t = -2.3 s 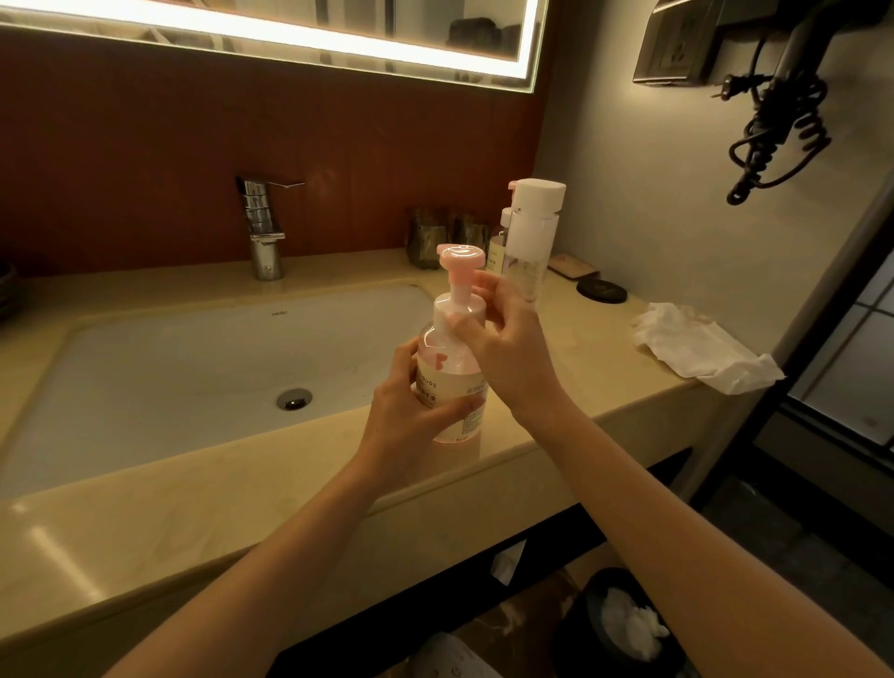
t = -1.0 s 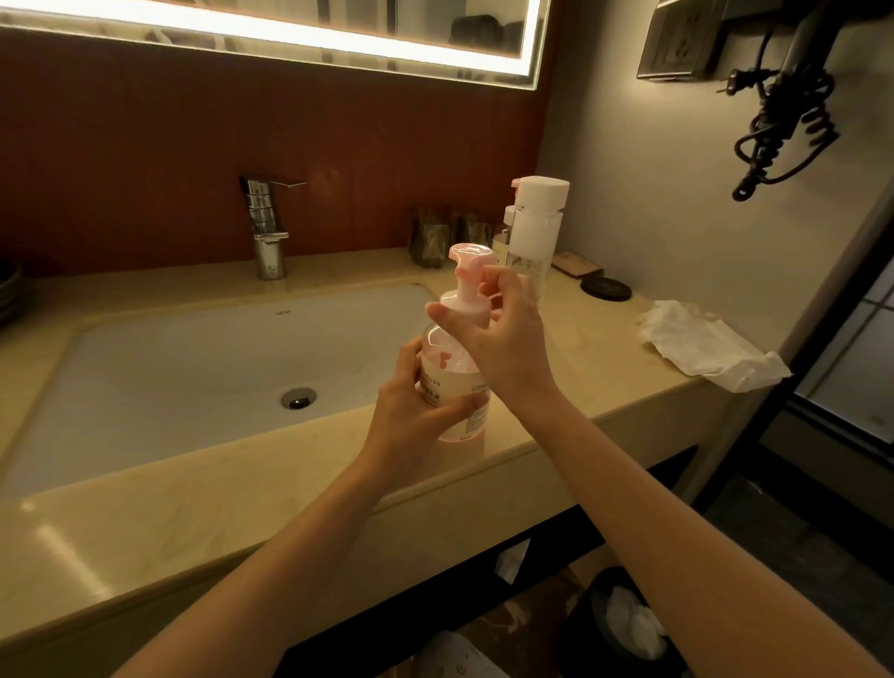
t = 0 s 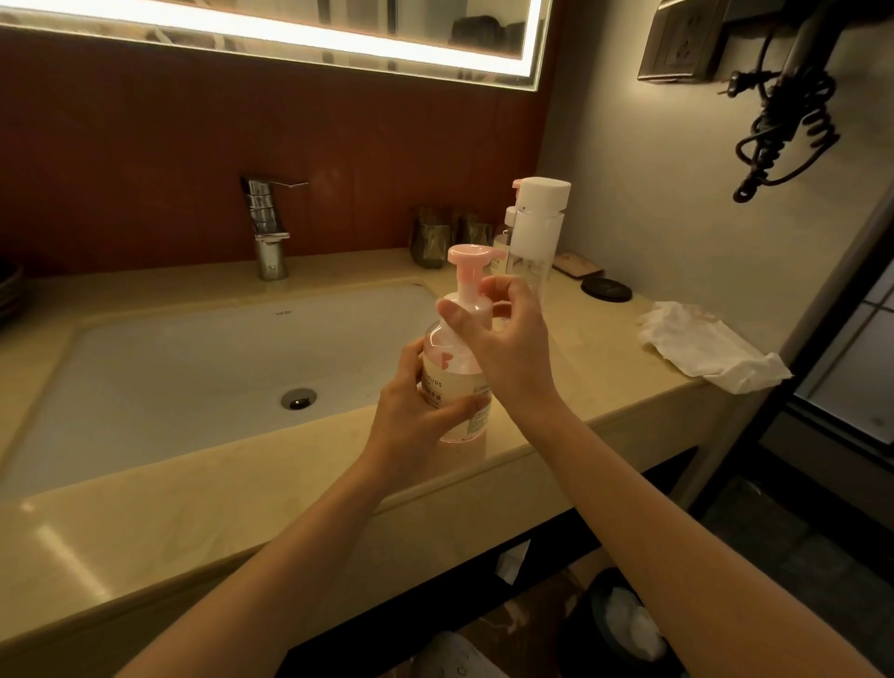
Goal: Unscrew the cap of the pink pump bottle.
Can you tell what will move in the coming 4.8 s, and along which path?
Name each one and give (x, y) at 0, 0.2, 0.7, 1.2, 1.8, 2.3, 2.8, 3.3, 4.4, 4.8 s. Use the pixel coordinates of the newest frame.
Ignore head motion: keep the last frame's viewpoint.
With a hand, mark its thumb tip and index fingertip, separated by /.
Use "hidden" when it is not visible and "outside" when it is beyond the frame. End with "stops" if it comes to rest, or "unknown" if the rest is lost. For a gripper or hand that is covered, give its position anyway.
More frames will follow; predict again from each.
right hand: (446, 295)/(477, 277) (470, 290)/(473, 267) (467, 290)/(479, 263) (463, 296)/(465, 278) (442, 296)/(473, 265) (447, 293)/(476, 265) (448, 288)/(477, 268) (442, 295)/(472, 270) (440, 299)/(478, 279) (464, 289)/(478, 269)

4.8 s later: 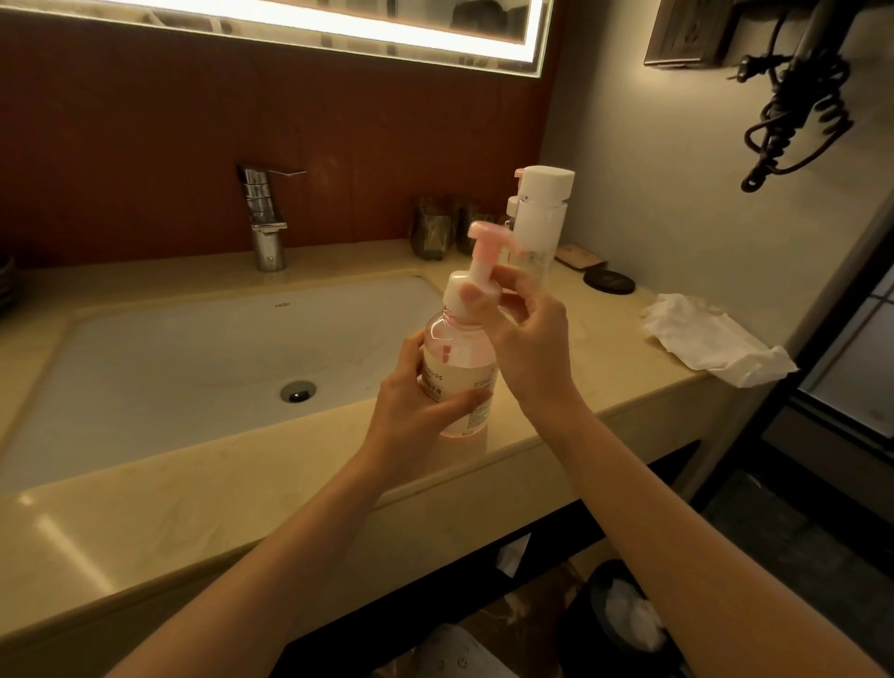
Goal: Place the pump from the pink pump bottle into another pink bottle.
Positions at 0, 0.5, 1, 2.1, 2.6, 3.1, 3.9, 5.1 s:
clear pink soap bottle: (458, 377) (487, 357) (543, 325) stops
pink pump head with white collar: (481, 268) (633, 222) (606, 307) (590, 322) (596, 323) (597, 329) (599, 321) hidden
clear pink soap bottle: (506, 241) (506, 241) (506, 241) (506, 241) (519, 242) (507, 252) (496, 330) (510, 342)
pink pump head with white collar: (514, 194) (514, 194) (514, 194) (514, 194) (528, 191) (509, 196) (490, 244) (520, 256)
left hand: (489, 393)/(449, 326) (509, 379)/(477, 315) (564, 323)/(524, 283) (518, 248)/(490, 232) (528, 253)/(500, 230) (511, 267)/(480, 243) (495, 347)/(453, 304) (514, 361)/(475, 308)
right hand: (465, 280)/(479, 259) (635, 212)/(625, 216) (591, 294)/(606, 306) (586, 255)/(584, 282) (580, 259)/(576, 283) (580, 300)/(590, 297) (595, 318)/(604, 314) (566, 244)/(572, 237)

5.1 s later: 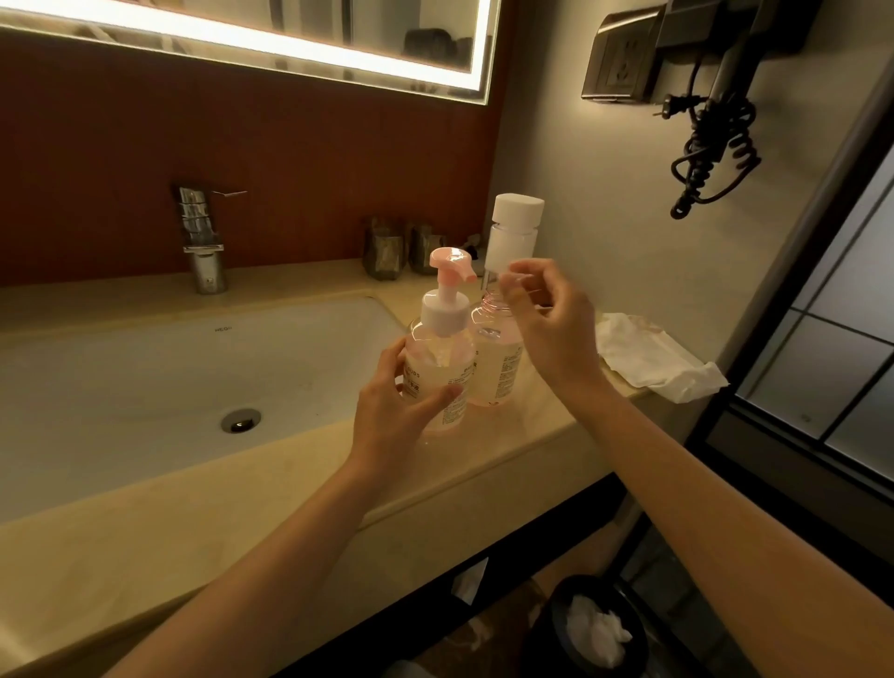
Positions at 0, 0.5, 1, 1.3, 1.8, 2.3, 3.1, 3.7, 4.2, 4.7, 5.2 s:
right hand: (503, 271)/(510, 263) (422, 300)/(456, 273) (414, 299)/(448, 266) (422, 297)/(445, 266) (419, 288)/(447, 264) (418, 292)/(450, 265) (430, 301)/(455, 266) (430, 289)/(453, 263) (431, 290)/(454, 267) (422, 294)/(449, 270) (422, 294)/(456, 265)

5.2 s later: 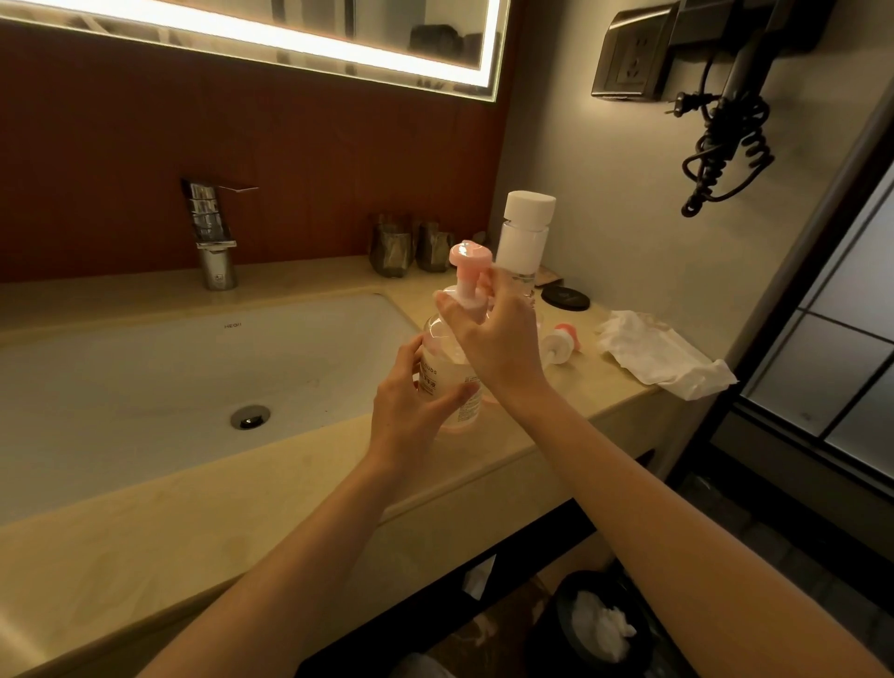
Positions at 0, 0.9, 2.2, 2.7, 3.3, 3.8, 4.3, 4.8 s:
clear pink soap bottle: (451, 370) (451, 371) (452, 372) (453, 372) (451, 372) (459, 368) (463, 366) (475, 353)
pink pump head with white collar: (468, 278) (468, 280) (466, 280) (465, 280) (464, 280) (490, 249) (650, 283) (588, 351)
left hand: (478, 384)/(439, 330) (477, 384)/(437, 330) (478, 384)/(439, 331) (480, 385)/(439, 331) (480, 384)/(439, 330) (480, 386)/(442, 330) (484, 386)/(446, 329) (496, 376)/(454, 320)
right hand: (440, 291)/(473, 262) (449, 298)/(470, 272) (437, 299)/(478, 263) (437, 303)/(476, 267) (443, 310)/(476, 272) (465, 274)/(493, 246) (634, 279)/(632, 288) (569, 336)/(585, 358)

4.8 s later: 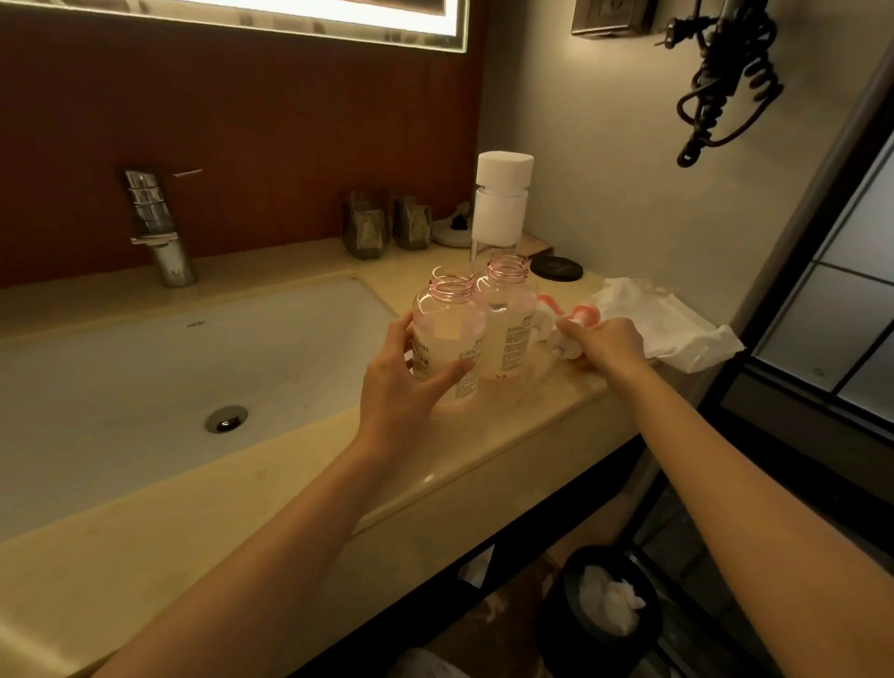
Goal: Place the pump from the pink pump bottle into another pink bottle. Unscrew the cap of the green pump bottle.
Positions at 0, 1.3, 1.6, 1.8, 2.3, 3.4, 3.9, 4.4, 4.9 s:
pink pump head with white collar: (576, 328) (579, 355) (579, 355) (579, 355) hidden hidden hidden hidden hidden
left hand: (472, 364)/(423, 305) (408, 323)/(364, 288) (203, 309)/(197, 280) outside outside outside outside outside outside
right hand: (555, 312)/(577, 334) (559, 264)/(559, 271) (415, 224)/(412, 228) (103, 275)/(99, 282) outside unknown

